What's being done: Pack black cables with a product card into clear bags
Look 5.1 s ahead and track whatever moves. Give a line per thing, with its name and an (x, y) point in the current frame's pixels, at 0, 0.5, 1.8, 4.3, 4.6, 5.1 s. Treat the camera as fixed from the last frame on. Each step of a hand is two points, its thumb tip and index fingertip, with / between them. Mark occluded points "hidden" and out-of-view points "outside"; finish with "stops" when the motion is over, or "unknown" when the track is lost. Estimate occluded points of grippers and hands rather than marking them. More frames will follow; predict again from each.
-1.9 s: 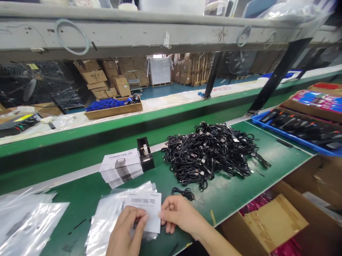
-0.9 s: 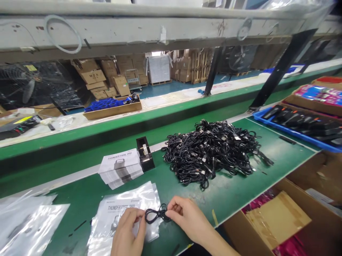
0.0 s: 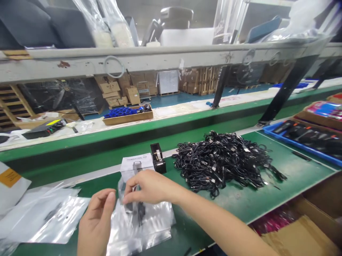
white product card: (133, 210) (136, 236) (154, 213) hidden hidden hidden
coiled black cable: (140, 212) (130, 246) (153, 225) hidden hidden hidden
clear plastic bag: (131, 209) (134, 230) (152, 218) hidden hidden hidden
white product card: (137, 163) (137, 163) (137, 163) (128, 192) (154, 235) (183, 217)
left hand: (115, 193)/(114, 192) (122, 201)/(126, 202) (146, 202)/(146, 200) unknown
right hand: (123, 204)/(128, 202) (133, 212)/(127, 194) (162, 158)/(163, 162) (147, 185)/(142, 188) (169, 218)/(166, 211) (198, 208)/(200, 214)

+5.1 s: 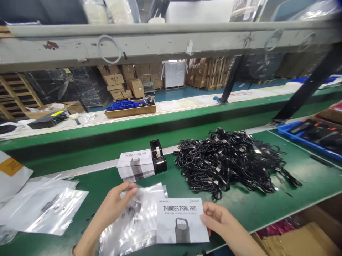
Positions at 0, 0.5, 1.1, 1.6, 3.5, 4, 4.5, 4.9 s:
white product card: (181, 220) (188, 201) (187, 204) (180, 207) (164, 217) (146, 214) (130, 212) (128, 218)
clear plastic bag: (133, 219) (140, 215) (135, 214) (133, 217) (132, 216) (134, 213) (135, 211) (134, 214)
coiled black cable: hidden hidden hidden hidden hidden hidden (178, 175) (167, 205)
left hand: (138, 187)/(138, 193) (161, 194)/(163, 190) (159, 207)/(156, 211) (157, 209)/(156, 211) (159, 217)/(159, 220) unknown
right hand: (198, 214)/(200, 220) (201, 204)/(204, 210) (201, 206)/(200, 208) (194, 211)/(192, 212) (182, 225)/(176, 228) (171, 190)/(170, 184) (185, 174)/(185, 177) (177, 199)/(180, 208)

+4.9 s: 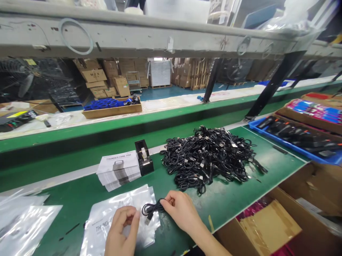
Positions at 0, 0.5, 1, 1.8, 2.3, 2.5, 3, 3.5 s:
white product card: (110, 230) (113, 227) (96, 226) (101, 229) (111, 232) (117, 224) (123, 223) (124, 214)
clear plastic bag: (116, 224) (116, 227) (92, 225) (100, 225) (111, 228) (116, 220) (123, 223) (124, 216)
coiled black cable: (153, 208) (149, 213) (104, 232) (101, 235) (113, 232) (124, 224) (130, 222) (132, 213)
left hand: (138, 215)/(138, 215) (144, 218)/(144, 220) (69, 209)/(74, 203) (102, 208)/(96, 191) (101, 212)/(102, 212) (103, 209)/(108, 205) (105, 201)/(113, 192) (117, 201)/(118, 197)
right hand: (163, 200)/(166, 209) (153, 207)/(158, 218) (79, 237)/(91, 225) (106, 207)/(120, 167) (124, 199)/(124, 199) (127, 198)/(123, 194) (143, 196)/(124, 206) (142, 155)/(144, 162)

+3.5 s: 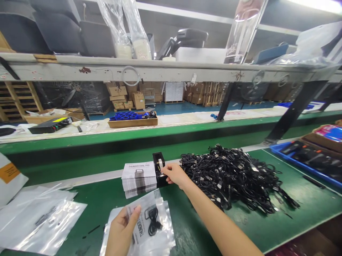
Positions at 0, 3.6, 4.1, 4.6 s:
white product card: (138, 171) (136, 173) (135, 173) (169, 207)
right hand: (162, 166)/(163, 173) (142, 186)/(140, 176) (144, 173)/(142, 177) (182, 205)/(186, 211)

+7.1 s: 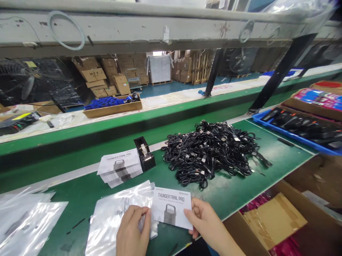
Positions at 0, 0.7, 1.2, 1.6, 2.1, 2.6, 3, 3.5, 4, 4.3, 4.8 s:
white product card: (172, 208) (172, 210) (168, 223) (157, 216) (135, 214) (116, 211) (117, 210) (117, 212) (118, 215) (116, 220) (70, 250)
clear plastic bag: (119, 220) (118, 219) (118, 221) (117, 222) (119, 217) (120, 212) (121, 212) (121, 214) (118, 219) (111, 229) hidden
coiled black cable: hidden hidden hidden hidden hidden hidden (181, 148) (155, 205) (138, 204) (119, 221) outside
right hand: (181, 210)/(184, 212) (184, 214)/(181, 212) (179, 225)/(173, 221) (172, 218)/(175, 229) (145, 200)/(144, 195) (182, 150)/(178, 150) (183, 152)/(180, 151) (160, 207)/(154, 205) (144, 200)/(146, 202) (131, 217)/(132, 212) (71, 240)/(77, 235)

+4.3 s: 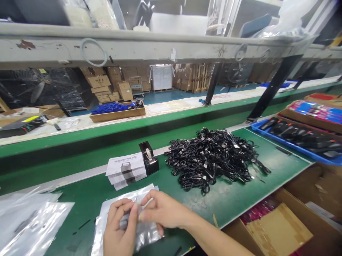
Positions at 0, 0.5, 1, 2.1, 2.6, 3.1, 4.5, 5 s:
white product card: (126, 218) (97, 232) (126, 222) (135, 209) (138, 208) (135, 209) hidden hidden
clear plastic bag: (127, 220) (97, 232) (124, 225) (135, 213) (138, 213) (136, 213) hidden hidden
coiled black cable: (128, 218) (97, 243) (127, 228) (135, 216) (139, 214) (138, 214) hidden hidden
white product card: (125, 165) (125, 165) (125, 165) (125, 165) (125, 165) (125, 165) (123, 166) (100, 200)
left hand: (136, 207)/(135, 209) (84, 214)/(101, 191) (111, 212)/(116, 211) (112, 199)/(118, 193) (132, 199)/(130, 198) (129, 196)/(128, 193) unknown
right hand: (139, 215)/(139, 211) (99, 223)/(101, 221) (140, 211)/(135, 199) (151, 189)/(139, 193) (153, 158)/(153, 159) (150, 162)/(154, 168) (129, 173)/(125, 165) (123, 195)/(123, 203)

